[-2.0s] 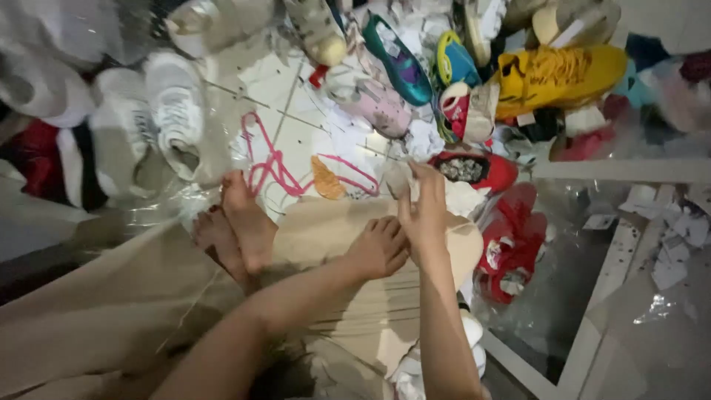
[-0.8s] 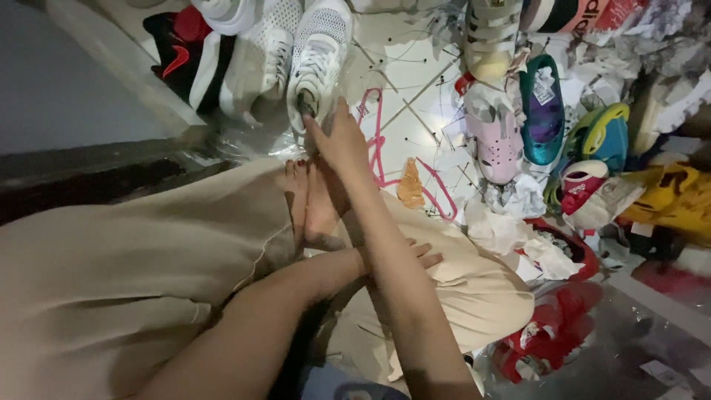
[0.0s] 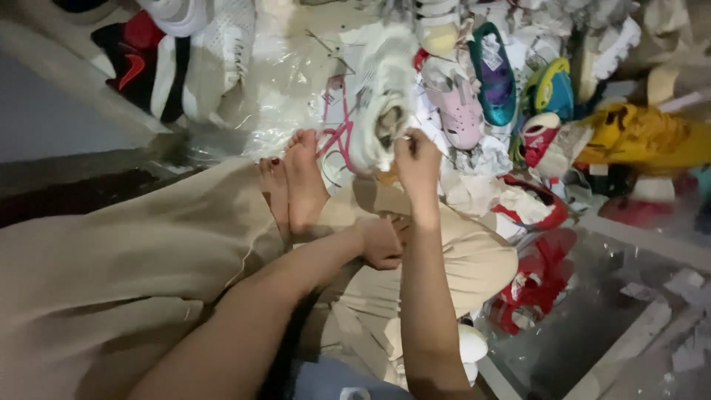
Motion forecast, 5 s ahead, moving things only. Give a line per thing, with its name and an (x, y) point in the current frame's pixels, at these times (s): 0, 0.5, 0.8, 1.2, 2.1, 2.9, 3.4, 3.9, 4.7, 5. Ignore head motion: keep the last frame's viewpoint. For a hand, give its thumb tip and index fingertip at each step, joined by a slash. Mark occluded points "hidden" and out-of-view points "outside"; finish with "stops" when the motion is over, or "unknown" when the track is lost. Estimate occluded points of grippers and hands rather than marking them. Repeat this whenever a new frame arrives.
white mesh lace-up sneaker: (380, 100) (354, 122) (349, 112) (341, 109) (346, 112) (346, 85) (336, 70) (325, 58) stops
white velcro sneaker with pink trim: (605, 50) (605, 50) (605, 50) (573, 70) (490, 90) (397, 140) (402, 134) (414, 132) (413, 121) (407, 122)
left hand: (400, 264)/(381, 253) (407, 166)/(418, 132) (399, 159)/(399, 135) (392, 159)/(388, 151) (391, 160)/(393, 145) (350, 136)/(335, 89) (340, 123)/(326, 76) (300, 111)/(303, 62) (406, 23)/(408, 12) (419, 53)/outside
right hand: (402, 143)/(399, 139) (494, 172)/(497, 154) (538, 105)/(551, 93) (556, 75)/(574, 67) (522, 121)/(537, 111) (397, 167)/(431, 151) (400, 172)/(429, 151) (428, 172)/(435, 159) (400, 163)/(415, 149) (391, 163)/(405, 161)

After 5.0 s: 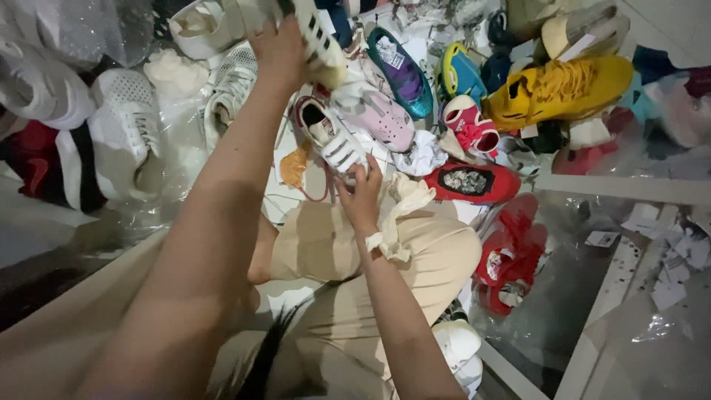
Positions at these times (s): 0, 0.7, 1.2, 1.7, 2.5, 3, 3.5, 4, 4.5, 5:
white mesh lace-up sneaker: (231, 91) (231, 91) (231, 91) (243, 90) (253, 125) (262, 124) (284, 142) (275, 108) (277, 105) (284, 109)
white velcro sneaker with pink trim: (330, 137) (334, 156) (332, 155) (325, 122) (364, 141) (339, 175) (337, 202) (329, 194) (327, 192) (322, 192)
white black-striped sneaker with yellowed toe: (317, 39) (216, 60) (185, 68) (149, 77) stops
small pink plastic hanger: hidden hidden hidden hidden (248, 154) (250, 122) (236, 102) (237, 123) stops
left hand: (328, 68)/(295, 20) (213, 67)/(208, 13) (169, 68)/(169, 19) (264, 142)/(233, 86) (235, 123)/(278, 61) (248, 130)/(269, 73) (275, 139)/(293, 128) (307, 138)/(293, 89) (289, 106)/(287, 105) (291, 134)/(301, 131)
right hand: (337, 178)/(350, 173) (330, 199)/(364, 172) (329, 196)/(364, 175) (314, 162)/(338, 149) (353, 196)/(385, 169) (343, 209)/(372, 174) (357, 226)/(361, 186) (339, 194)/(365, 180) (310, 202)/(353, 181) (302, 209)/(341, 177)

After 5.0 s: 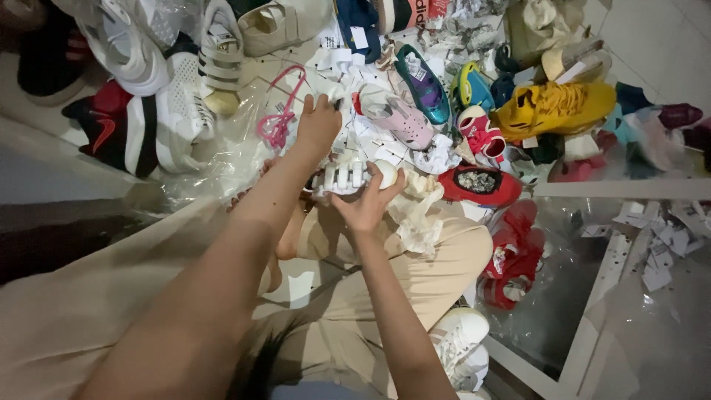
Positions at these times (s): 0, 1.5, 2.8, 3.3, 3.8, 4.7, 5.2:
white mesh lace-up sneaker: (324, 102) (339, 115) (326, 133) stops
white velcro sneaker with pink trim: (350, 178) (376, 180) (399, 161) (384, 112) (380, 116) (387, 115) (388, 127)
left hand: (320, 130)/(330, 128) (324, 150)/(341, 129) (403, 175)/(396, 147) (406, 119)/(373, 99) (398, 115)/(342, 107) (412, 122)/(354, 100) (409, 160)/(413, 136)
right hand: (330, 193)/(369, 164) (387, 175)/(414, 156) (420, 158)/(442, 160) (413, 164)/(418, 155) (378, 157)/(396, 149) (378, 173)/(381, 151) (385, 170)/(392, 153)

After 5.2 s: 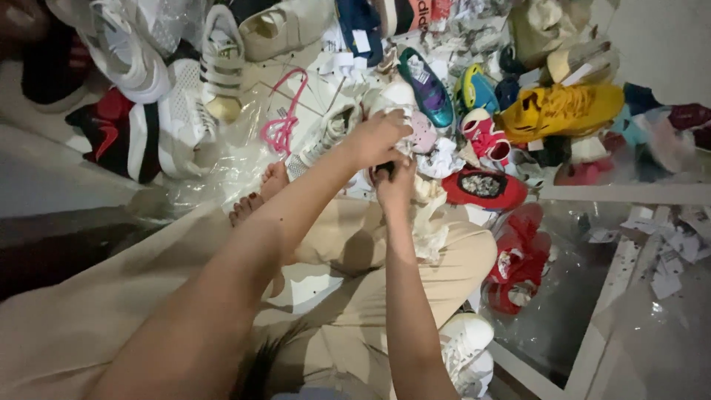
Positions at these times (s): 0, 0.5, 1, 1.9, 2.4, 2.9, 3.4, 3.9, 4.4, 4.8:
white velcro sneaker with pink trim: (387, 128) (380, 133) (378, 135) (379, 142) (387, 133) (385, 142) (390, 133) (393, 136) (387, 136) (387, 143)
left hand: (408, 162)/(412, 138) (384, 141)/(385, 139) (396, 165)/(389, 159) (369, 175)/(408, 142) (391, 161)/(413, 141) (388, 164)/(404, 141) (408, 162)/(411, 137) (399, 147)/(415, 134) (398, 136)/(410, 135) (404, 149)/(408, 146)
right hand: (384, 172)/(392, 154) (381, 177)/(388, 160) (374, 180)/(384, 171) (401, 167)/(409, 170) (408, 167)/(413, 167) (419, 159)/(414, 160) (407, 163)/(407, 164) (418, 163)/(414, 176) (407, 159)/(406, 164) (417, 163)/(408, 173)

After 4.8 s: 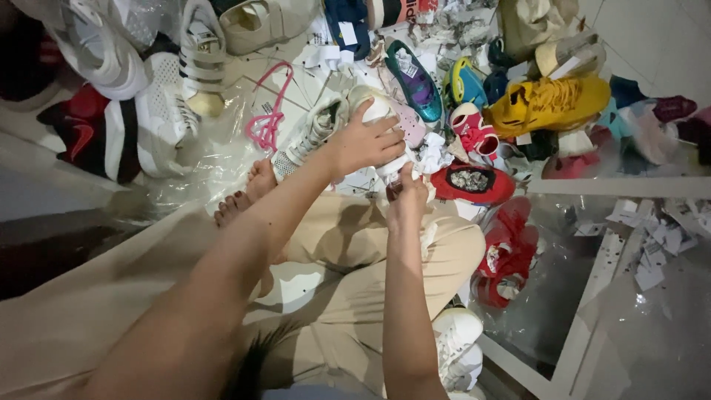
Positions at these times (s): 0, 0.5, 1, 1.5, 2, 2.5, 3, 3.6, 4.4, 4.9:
white velcro sneaker with pink trim: (380, 139) (373, 142) (369, 152) (377, 146) (368, 151) stops
left hand: (398, 145)/(401, 142) (389, 146)/(393, 143) (376, 156)/(386, 152) (390, 148)/(394, 148) (379, 152)/(385, 150) (378, 152)/(384, 149) (377, 154)/(382, 149) (369, 154)/(379, 150) (370, 157)/(379, 152) (357, 166)/(384, 151)
right hand: (411, 159)/(402, 168) (385, 153)/(387, 156) (383, 167)/(381, 169) (392, 158)/(390, 161) (385, 159)/(384, 162) (380, 164)/(381, 168) (378, 166)/(378, 173) (379, 172)/(379, 180) (377, 168)/(375, 176) (379, 170)/(377, 173)

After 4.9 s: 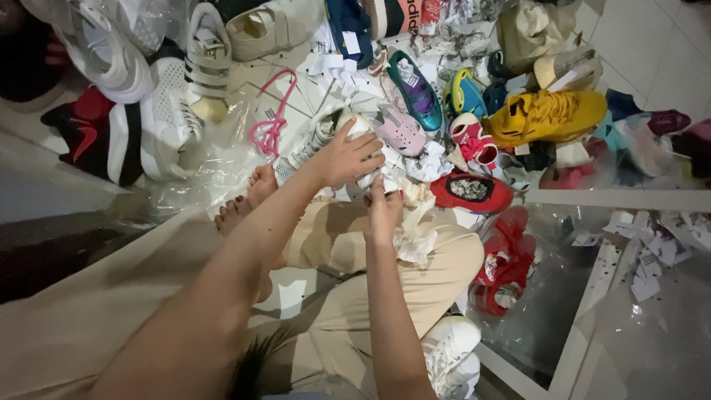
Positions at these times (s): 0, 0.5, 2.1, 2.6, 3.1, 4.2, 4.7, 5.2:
white mesh lace-up sneaker: (309, 144) (309, 144) (309, 144) (309, 144) (309, 144) (309, 144) (312, 145) (270, 101)
white velcro sneaker with pink trim: (366, 158) (364, 159) (358, 124) stops
grey and white lace-up sneaker: hidden hidden hidden hidden hidden (394, 95) (395, 112) (395, 112)
left hand: (358, 171)/(385, 157) (356, 173)/(380, 159) (398, 92)/(410, 67) (402, 91)/(413, 74) (403, 99)/(410, 79) (313, 90)/(316, 79) (312, 142)/(318, 137) (344, 90)/(348, 69)

